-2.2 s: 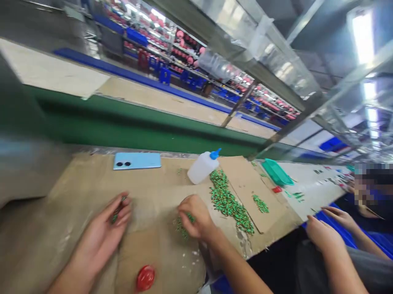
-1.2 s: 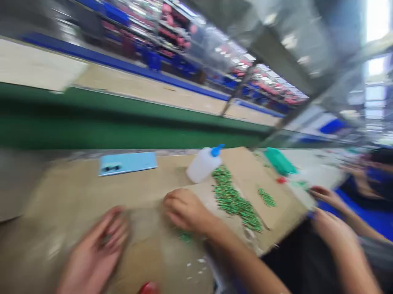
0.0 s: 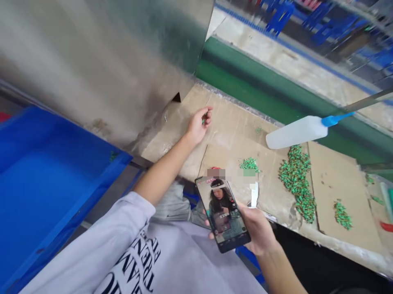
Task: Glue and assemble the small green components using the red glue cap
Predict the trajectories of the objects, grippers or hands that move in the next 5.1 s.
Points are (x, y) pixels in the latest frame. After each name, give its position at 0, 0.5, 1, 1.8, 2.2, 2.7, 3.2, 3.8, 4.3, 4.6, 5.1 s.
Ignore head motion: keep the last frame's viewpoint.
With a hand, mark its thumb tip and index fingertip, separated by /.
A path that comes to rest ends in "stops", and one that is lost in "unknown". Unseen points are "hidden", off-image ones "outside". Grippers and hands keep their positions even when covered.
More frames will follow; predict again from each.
light blue smartphone: (223, 212) (214, 209) (212, 210) (213, 208) (208, 207) (208, 208) (207, 206) (209, 210) (208, 213) (202, 219) (238, 137)
handful of green components: (204, 119) (203, 118) (203, 120) (202, 121) (190, 136) (187, 136) (188, 136) (188, 137) (190, 138) (190, 139) (186, 139)
left hand: (196, 109)/(197, 110) (195, 110)/(198, 110) (193, 108)/(198, 108) (193, 107)/(199, 107) (182, 131)/(188, 124) (182, 124)/(183, 126) (181, 124)/(187, 125) (182, 124)/(185, 126) (185, 127)/(187, 127) (184, 125)/(188, 125) (183, 122)/(179, 122)
right hand: (225, 208)/(199, 196) (210, 206)/(195, 193) (203, 220)/(194, 192) (204, 211)/(195, 189) (203, 209)/(191, 192) (200, 219)/(191, 194) (203, 206)/(191, 191) (201, 215)/(192, 194) (201, 227)/(191, 196) (192, 235)/(183, 202) (226, 147)/(218, 132)

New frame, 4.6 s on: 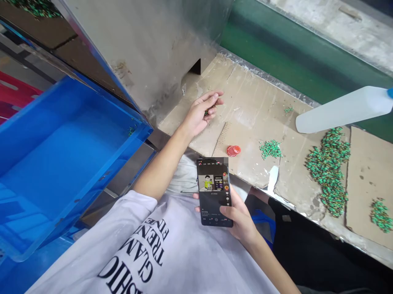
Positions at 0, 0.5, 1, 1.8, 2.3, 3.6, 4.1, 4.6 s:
light blue smartphone: (215, 192) (266, 111) (249, 85) (257, 84) stops
handful of green components: (209, 111) (205, 109) (201, 109) (207, 114) (240, 148) (211, 161) (210, 152) (210, 152)
small green component: hidden hidden hidden hidden (277, 144) (242, 160) (239, 154) (237, 153)
left hand: (203, 95)/(208, 94) (203, 89)/(199, 90) (198, 93)/(196, 91) (208, 96)/(205, 95) (245, 136)/(234, 140) (226, 160)/(222, 162) (220, 148)/(214, 154) (222, 150)/(214, 155)
right hand: (204, 202)/(196, 175) (251, 119)/(243, 103) (230, 88)/(231, 77) (243, 138)/(241, 140) (267, 138)/(264, 138) (231, 162)/(230, 164) (230, 152)/(227, 158) (229, 153)/(226, 157)

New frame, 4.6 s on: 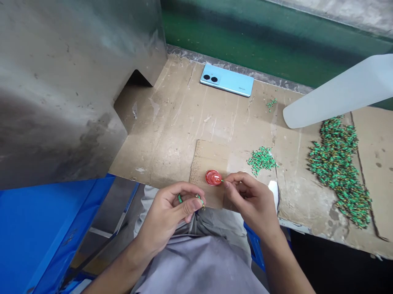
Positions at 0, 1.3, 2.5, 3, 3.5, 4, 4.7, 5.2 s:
handful of green components: (181, 199) (158, 202) (167, 219) (168, 230) (170, 233) (171, 236) (171, 240) (172, 247)
small green component: (222, 180) hidden (202, 217) (199, 237) (201, 241) (203, 246) (202, 244) (203, 253)
left hand: (194, 197)/(190, 196) (163, 201)/(161, 193) (185, 225)/(178, 215) (192, 244)/(184, 235) (196, 247)/(186, 238) (196, 252)/(186, 246) (196, 256)/(182, 240) (202, 269)/(173, 260)
right hand: (211, 182)/(210, 187) (191, 193)/(188, 201) (191, 216)/(192, 227) (188, 230)/(187, 243) (189, 232)/(187, 243) (193, 243)/(187, 252) (190, 249)/(189, 249) (193, 255)/(191, 262)

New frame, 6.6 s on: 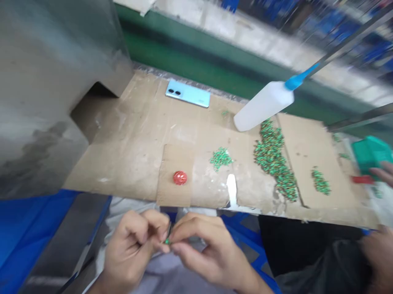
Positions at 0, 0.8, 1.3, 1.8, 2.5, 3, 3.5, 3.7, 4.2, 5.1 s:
handful of green components: hidden (149, 212) (156, 227) (168, 233) (177, 221) (168, 211) (159, 201) (154, 201) (160, 202) (137, 195)
small green component: hidden hidden hidden (235, 160) (200, 216) (194, 214) (191, 178) (190, 177) (189, 176) (169, 191)
left hand: (159, 230)/(132, 242) (149, 198)/(143, 185) (158, 204)/(157, 208) (169, 205)/(172, 215) (187, 219)/(190, 221) (177, 222)/(180, 228) (155, 201)/(161, 202) (146, 203)/(153, 200) (151, 204)/(155, 203) (129, 192)/(134, 185)
right hand: (160, 248)/(157, 249) (246, 162)/(247, 160) (222, 160)/(222, 165) (221, 161)/(222, 167) (191, 219)/(187, 222) (187, 221)/(179, 225) (184, 182)/(180, 187) (183, 180)/(180, 183) (181, 179)/(179, 183) (163, 194)/(158, 200)

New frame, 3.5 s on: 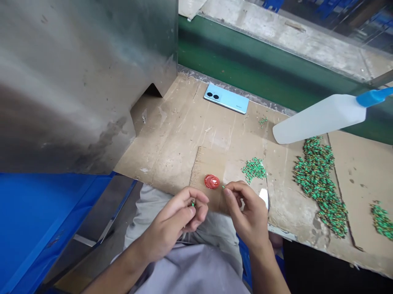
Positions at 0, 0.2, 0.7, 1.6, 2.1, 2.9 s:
handful of green components: (192, 204) (189, 203) (192, 204) (168, 192) (160, 204) (175, 223)
small green component: (223, 187) (221, 185) (219, 184) (198, 195) (199, 192) (211, 212)
left hand: (190, 203)/(192, 205) (184, 203)/(185, 201) (186, 205)/(185, 204) (162, 188)/(165, 182) (167, 192)/(167, 185) (185, 220)/(186, 215)
right hand: (214, 189)/(211, 194) (212, 186)/(209, 189) (210, 185)/(207, 189) (192, 197)/(186, 201) (192, 196)/(187, 199) (198, 212)/(199, 219)

